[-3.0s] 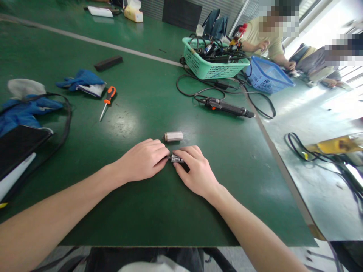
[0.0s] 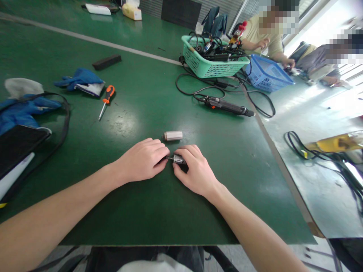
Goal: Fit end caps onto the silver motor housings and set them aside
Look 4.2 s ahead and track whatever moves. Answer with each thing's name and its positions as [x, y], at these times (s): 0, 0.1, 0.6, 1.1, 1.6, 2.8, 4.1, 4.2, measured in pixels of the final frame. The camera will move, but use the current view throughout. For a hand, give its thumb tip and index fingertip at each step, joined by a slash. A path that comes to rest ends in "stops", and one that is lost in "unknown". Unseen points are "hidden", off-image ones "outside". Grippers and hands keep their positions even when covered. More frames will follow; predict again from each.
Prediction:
short silver motor with black end: [179, 159] [179, 159] [179, 160] [178, 159] hidden [252, 136] stops
long silver cylindrical motor: [174, 136] [174, 136] [174, 136] [174, 136] [174, 136] [171, 137] [178, 159] [178, 159]
right hand: [178, 163]/[173, 157] [178, 163]/[173, 157] [178, 163]/[173, 157] [177, 163]/[171, 154] [201, 151]/[192, 146] [167, 143]/[163, 134] [173, 163]/[170, 156] [173, 163]/[171, 156]

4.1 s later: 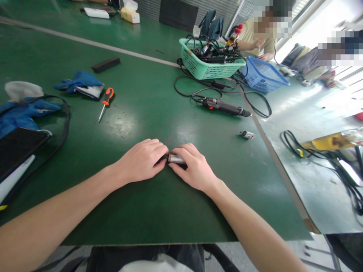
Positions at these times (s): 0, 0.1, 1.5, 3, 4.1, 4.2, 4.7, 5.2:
long silver cylindrical motor: [177, 159] [177, 159] [177, 159] [178, 158] [178, 159] [178, 159] [178, 158] [210, 151]
left hand: [164, 158]/[163, 160] [165, 158]/[163, 160] [164, 158]/[162, 159] [163, 157]/[162, 160] [165, 158]/[163, 160] [165, 158]/[163, 160] [165, 158]/[163, 160] [169, 163]/[161, 159]
right hand: [172, 163]/[169, 156] [173, 163]/[170, 156] [173, 163]/[171, 156] [174, 163]/[171, 157] [174, 163]/[171, 157] [174, 163]/[172, 157] [174, 163]/[171, 156] [189, 159]/[177, 153]

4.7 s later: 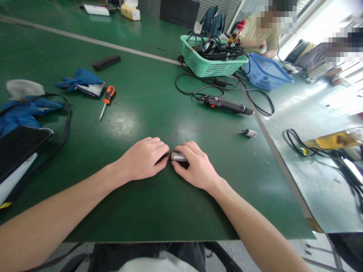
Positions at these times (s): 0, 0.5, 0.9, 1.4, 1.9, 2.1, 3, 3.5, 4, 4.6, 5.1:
short silver motor with black end: [250, 133] [250, 133] [250, 133] [244, 133] hidden hidden [174, 134] [174, 135] [178, 140] [183, 143] [196, 146]
long silver cylindrical motor: [179, 156] [213, 149] [233, 144] [252, 140] hidden hidden [173, 143] [173, 144] [174, 150] [177, 154] [166, 134]
small black plastic piece: [163, 156] hidden hidden hidden hidden hidden [159, 137] [158, 139] [160, 152] [162, 156] [154, 139]
left hand: [167, 156]/[164, 158] [170, 161]/[162, 157] [168, 158]/[161, 158] [165, 158]/[160, 158] [166, 157]/[161, 158] [163, 151]/[160, 153] [158, 139]/[159, 137] [158, 142]/[162, 136] [167, 153]/[165, 149] [167, 156]/[170, 150] [160, 139]/[160, 133]
right hand: [175, 161]/[172, 154] [190, 157]/[178, 151] [245, 147]/[237, 138] [245, 141]/[251, 125] [216, 137]/[216, 129] [182, 142]/[178, 134] [172, 148]/[168, 135] [170, 147]/[167, 134] [176, 137]/[171, 138] [179, 142]/[174, 138] [190, 149]/[187, 145]

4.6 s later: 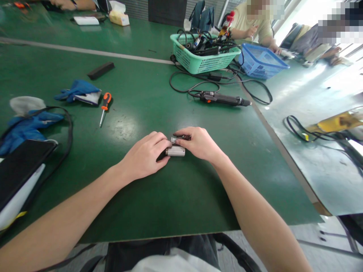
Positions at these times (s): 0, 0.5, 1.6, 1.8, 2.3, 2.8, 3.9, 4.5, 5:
short silver motor with black end: [179, 140] [191, 143] [174, 151] stops
long silver cylindrical motor: [176, 152] [164, 134] [171, 133] stops
small black plastic piece: [162, 155] [153, 139] [162, 153] stops
left hand: [167, 154]/[170, 149] [158, 139]/[159, 133] [167, 155]/[165, 151] [167, 156]/[164, 154] [164, 153]/[161, 154] stops
right hand: [177, 140]/[172, 136] [189, 146]/[186, 142] [176, 155]/[172, 151] [173, 157]/[170, 152] stops

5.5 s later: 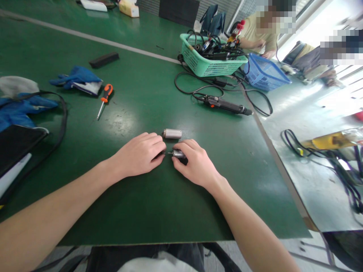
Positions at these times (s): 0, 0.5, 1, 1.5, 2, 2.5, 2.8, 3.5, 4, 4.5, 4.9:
short silver motor with black end: [179, 154] [179, 154] [178, 155] [176, 157] [218, 140] [250, 141] [252, 143] stops
long silver cylindrical motor: [172, 134] [172, 134] [172, 134] [172, 134] [172, 134] [172, 134] [172, 134] [176, 155] stops
left hand: [162, 154]/[161, 154] [162, 154]/[161, 154] [163, 154]/[161, 155] [167, 157]/[162, 158] [168, 160]/[160, 158] [166, 158]/[160, 158] stops
right hand: [176, 157]/[172, 152] [176, 157]/[172, 153] [174, 158]/[170, 153] [175, 160]/[168, 157] [219, 141]/[212, 139] [247, 144]/[246, 135] [212, 133]/[209, 123] [174, 159]/[173, 156] [172, 161]/[168, 149] [170, 159]/[168, 153] [170, 160]/[168, 152]

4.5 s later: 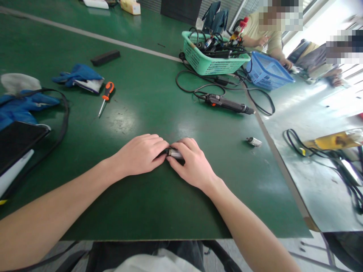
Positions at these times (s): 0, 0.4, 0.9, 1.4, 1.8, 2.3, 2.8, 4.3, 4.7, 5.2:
short silver motor with black end: [254, 141] [254, 141] [254, 141] [254, 141] [254, 141] [254, 141] [254, 141] hidden hidden [155, 134]
long silver cylindrical motor: [176, 154] [176, 154] [176, 154] [176, 153] [176, 153] [176, 153] [176, 153] [250, 140] [199, 137] [165, 144]
left hand: [166, 154]/[164, 152] [165, 153]/[163, 154] [165, 153]/[163, 154] [164, 153]/[162, 154] [163, 152]/[161, 154] [163, 152]/[161, 154] [163, 153]/[161, 154] [166, 156]/[160, 155] [163, 152]/[159, 155] [155, 142]/[154, 145]
right hand: [170, 157]/[169, 151] [171, 158]/[168, 150] [171, 158]/[169, 150] [171, 157]/[169, 150] [171, 157]/[169, 149] [171, 158]/[169, 150] [171, 158]/[169, 149] [251, 135]/[246, 131] [203, 133]/[196, 130] [169, 136]/[159, 129]

